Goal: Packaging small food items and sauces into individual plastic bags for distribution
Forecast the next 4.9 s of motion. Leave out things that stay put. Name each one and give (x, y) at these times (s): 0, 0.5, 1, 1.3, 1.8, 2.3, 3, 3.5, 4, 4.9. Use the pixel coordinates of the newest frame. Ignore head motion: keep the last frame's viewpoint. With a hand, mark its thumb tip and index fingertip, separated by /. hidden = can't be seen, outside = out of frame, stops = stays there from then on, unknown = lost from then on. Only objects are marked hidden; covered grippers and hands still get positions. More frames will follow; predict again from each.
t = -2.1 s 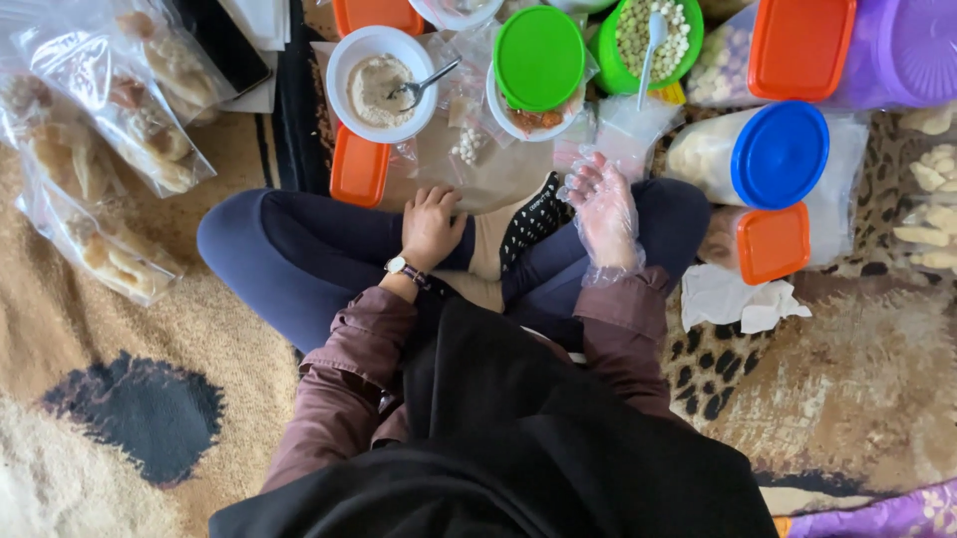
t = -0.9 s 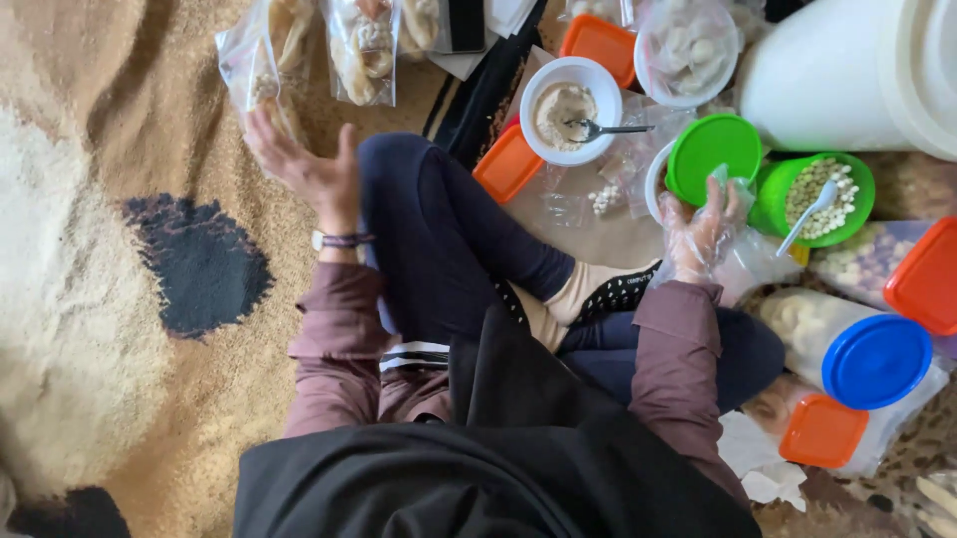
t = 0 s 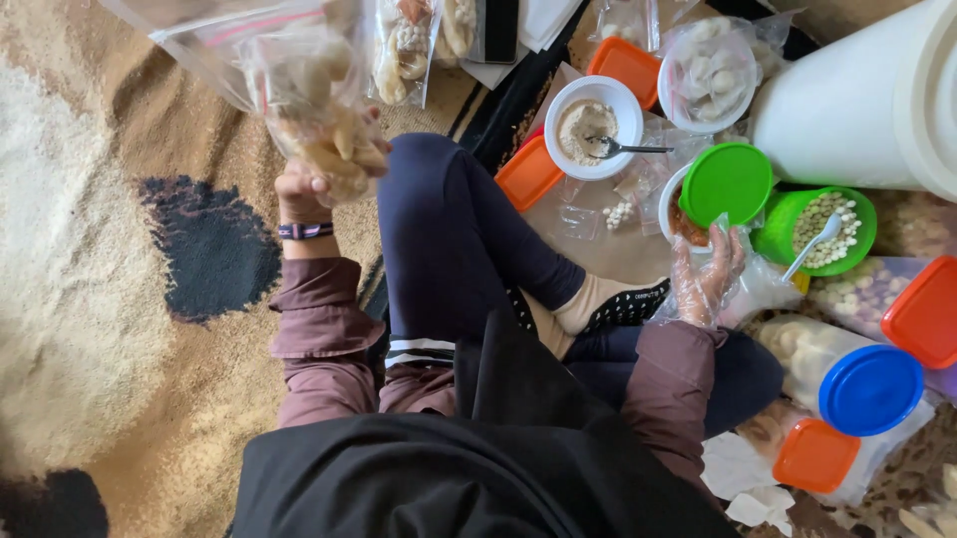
clear zip bag of pale snacks: (299, 97) (500, 87) (571, 163) (569, 162) (606, 252) (589, 283) (608, 304) (608, 305) (619, 315) (620, 303)
round green lid: (727, 185) (727, 185) (727, 185) (727, 185) (727, 185) (727, 185) (727, 185) (727, 185) (727, 185) (828, 254)
left hand: (331, 179)/(342, 101) (473, 161)/(435, 80) (489, 168)/(516, 169) (487, 171)/(507, 175) (613, 310)/(610, 291) (623, 328)/(607, 324) (596, 327)/(574, 323) (599, 338)/(585, 327) (598, 319)/(588, 329) (588, 311)/(582, 316)
right hand: (679, 241)/(713, 224) (715, 241)/(739, 217) (699, 180)/(698, 132) (686, 170)/(686, 170) (622, 305)/(629, 304) (622, 328)/(616, 326) (596, 345)/(593, 331) (604, 353)/(604, 328) (717, 247)/(726, 240) (835, 288)/(858, 290)

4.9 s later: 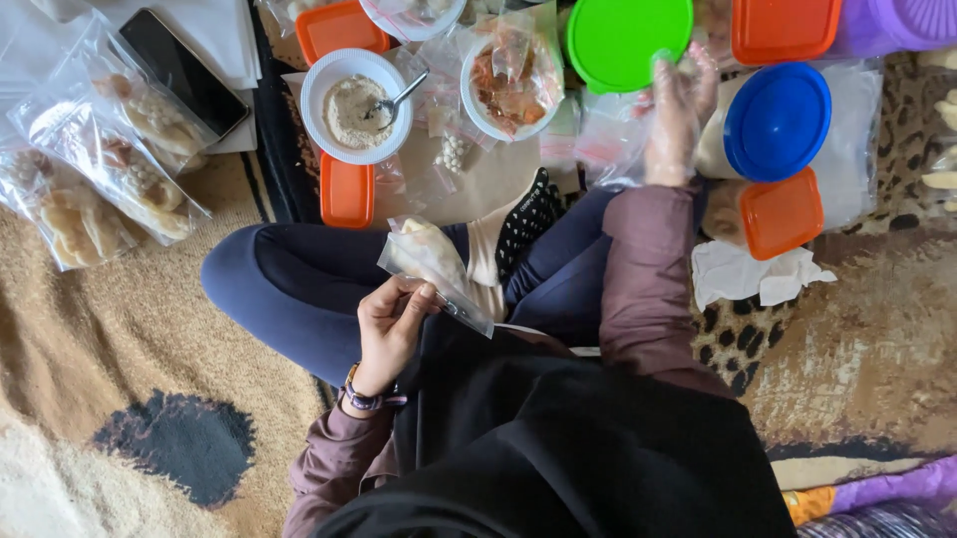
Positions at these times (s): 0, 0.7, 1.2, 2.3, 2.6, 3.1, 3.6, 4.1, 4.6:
clear zip bag of pale snacks: (434, 269) (428, 255) (426, 257) (431, 242) (433, 257) (440, 260) (445, 277) (457, 279) (454, 266)
left hand: (429, 289)/(432, 295) (451, 267)/(452, 277) (468, 267)/(463, 276) (459, 253)/(445, 272) (448, 273)/(435, 296) (435, 301)/(425, 321) (469, 334)/(433, 252) (477, 302)/(454, 249) (481, 297)/(430, 240)
right hand: (659, 61)/(685, 43) (460, 295)/(459, 252) (471, 270)/(464, 261) (446, 254)/(457, 239) (453, 267)/(474, 256) (478, 230)/(461, 219) (469, 253)/(441, 242) (458, 255)/(449, 240) (506, 55)/(538, 37)

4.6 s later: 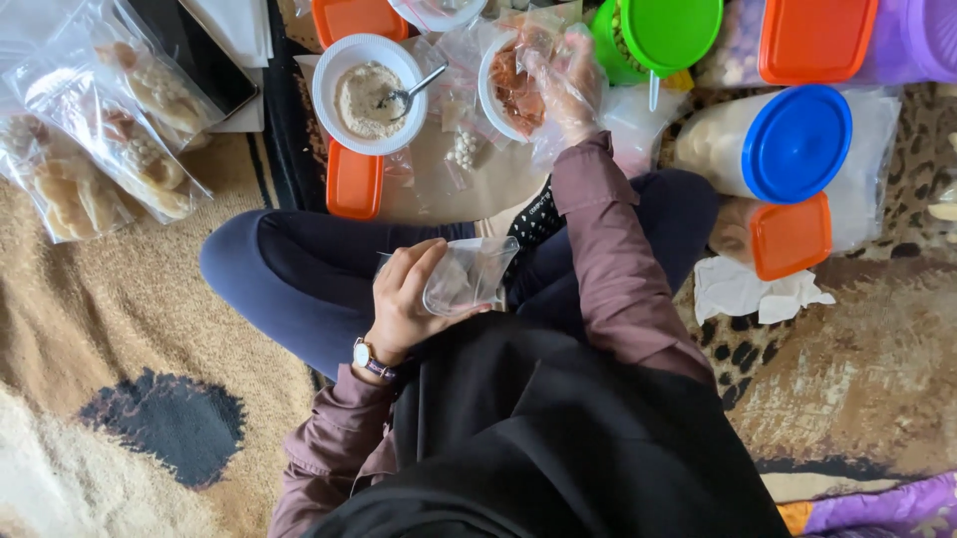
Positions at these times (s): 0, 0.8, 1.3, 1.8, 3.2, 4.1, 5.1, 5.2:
clear zip bag of pale snacks: (464, 273) (430, 269) (400, 235) (394, 213) (408, 206) (403, 200) (393, 201) (391, 201)
small packet of red-orange sauce: hidden (529, 54) (549, 52) (533, 72) (425, 212) (396, 201) (379, 168) (376, 170)
left hand: (489, 307)/(441, 246) (463, 295)/(400, 238) (443, 264)/(354, 204) (446, 240)/(338, 191) (457, 244)/(405, 161) (419, 239)/(409, 162) (354, 142)/(397, 152) (356, 142)/(395, 161)
right hand: (529, 56)/(563, 39) (515, 73)/(544, 45) (553, 71)/(554, 25) (562, 57)/(560, 58) (442, 205)/(440, 193) (446, 196)/(424, 188) (431, 124)/(450, 107) (430, 141)/(446, 112)

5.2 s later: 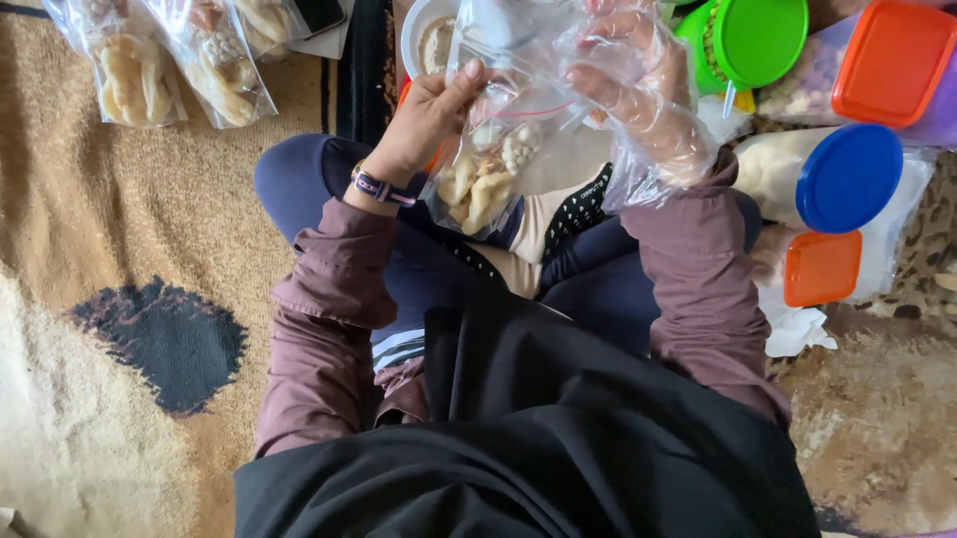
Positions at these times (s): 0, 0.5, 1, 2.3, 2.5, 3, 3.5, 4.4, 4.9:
clear zip bag of pale snacks: (498, 131) (537, 147) (727, 171) (552, 171) (543, 171) (504, 194) (483, 199) stops
small packet of red-orange sauce: (493, 97) (558, 91) (769, 123) hidden hidden hidden hidden hidden hidden
left hand: (479, 67)/(501, 100) (453, 92)/(522, 77) (638, 350)/(670, 308) (551, 156)/(547, 107) (528, 140)/(531, 126) (483, 159)/(494, 171) (482, 166)/(476, 174) (476, 164)/(472, 167) (480, 170)/(475, 175)
right hand: (570, 71)/(584, 50) (666, 42)/(666, 32) (681, 32)/(673, 21) (658, 98)/(649, 91) (622, 120)/(623, 113) (530, 214)/(515, 200) (508, 169)/(517, 156) (531, 172)/(536, 166) (532, 175)/(537, 171)

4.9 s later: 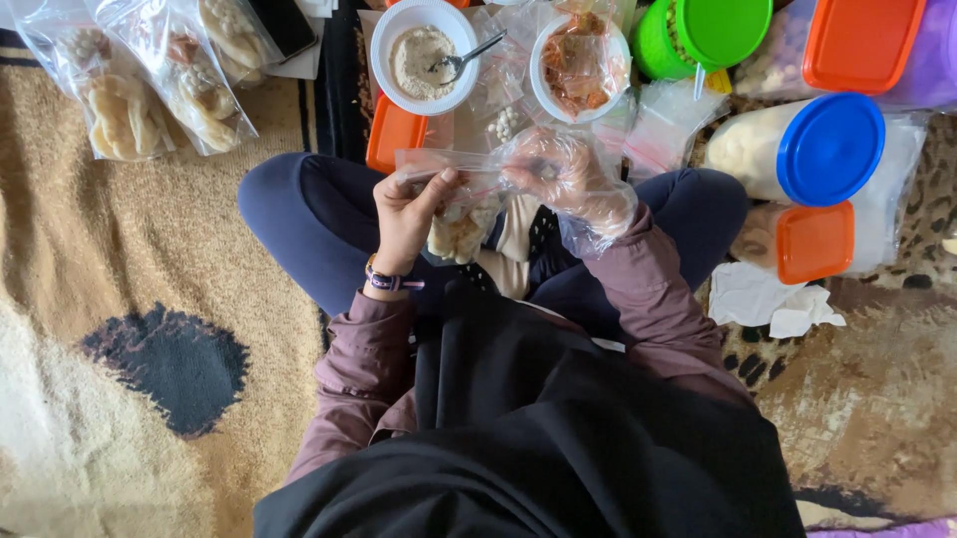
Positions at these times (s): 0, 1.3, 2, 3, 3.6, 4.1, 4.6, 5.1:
clear zip bag of pale snacks: (464, 202) (473, 197) (492, 184) (500, 163) (519, 194) (491, 171) (487, 179) (486, 168)
small packet of red-orange sauce: hidden (457, 189) hidden hidden hidden hidden (461, 158) (449, 137)
left hand: (454, 172)/(449, 178) (437, 164)/(443, 167) (483, 157)/(481, 162) (463, 128)/(473, 139) (511, 162)/(502, 170) (466, 136)/(473, 146) (427, 111)/(444, 116) (477, 135)/(472, 137)
right hand: (501, 172)/(507, 167) (496, 171)/(501, 166) (493, 160)/(496, 154) (548, 153)/(567, 144) (526, 167)/(530, 162) (546, 167)/(557, 155) (552, 144)/(542, 151) (525, 135)/(511, 146)

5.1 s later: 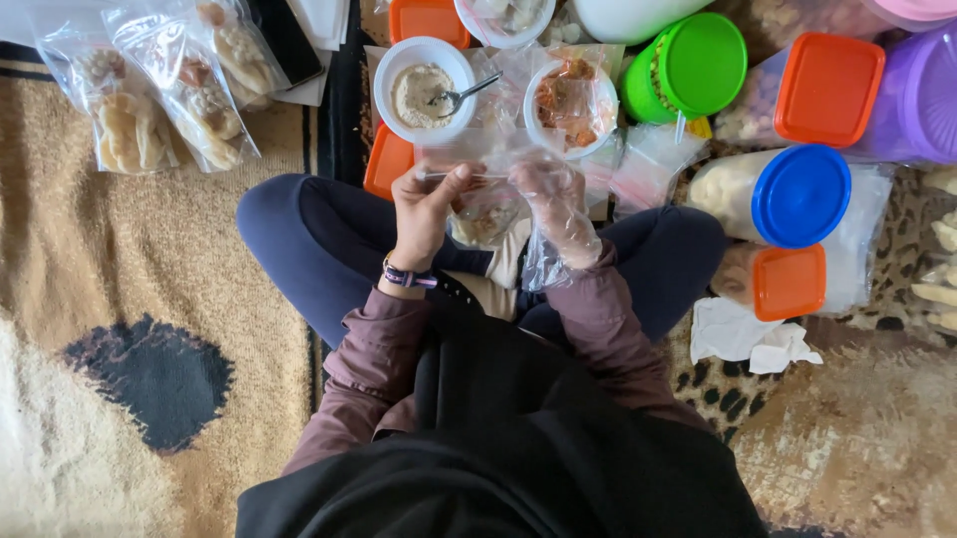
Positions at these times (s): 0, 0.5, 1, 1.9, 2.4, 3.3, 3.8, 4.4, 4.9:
clear zip bag of pale snacks: (481, 197) (461, 154) (450, 144) (150, 160) (189, 167) stops
small packet of red-orange sauce: (448, 168) (436, 147) (410, 121) (126, 142) hidden hidden hidden hidden hidden
left hand: (474, 168)/(470, 169) (477, 224)/(452, 160) (466, 204)/(433, 139) (188, 182)/(151, 179) (159, 161)/(105, 170) (506, 170)/(496, 146) (498, 179)/(497, 159) (620, 213)/(632, 177) (617, 213)/(621, 187)
right hand: (519, 169)/(506, 179) (515, 113)/(500, 91) (440, 189)/(450, 114) (355, 236)/(338, 193) (524, 204)/(515, 166) (749, 202)/(731, 178) (660, 155)/(686, 125) (683, 149)/(685, 142) (650, 188)/(663, 153)

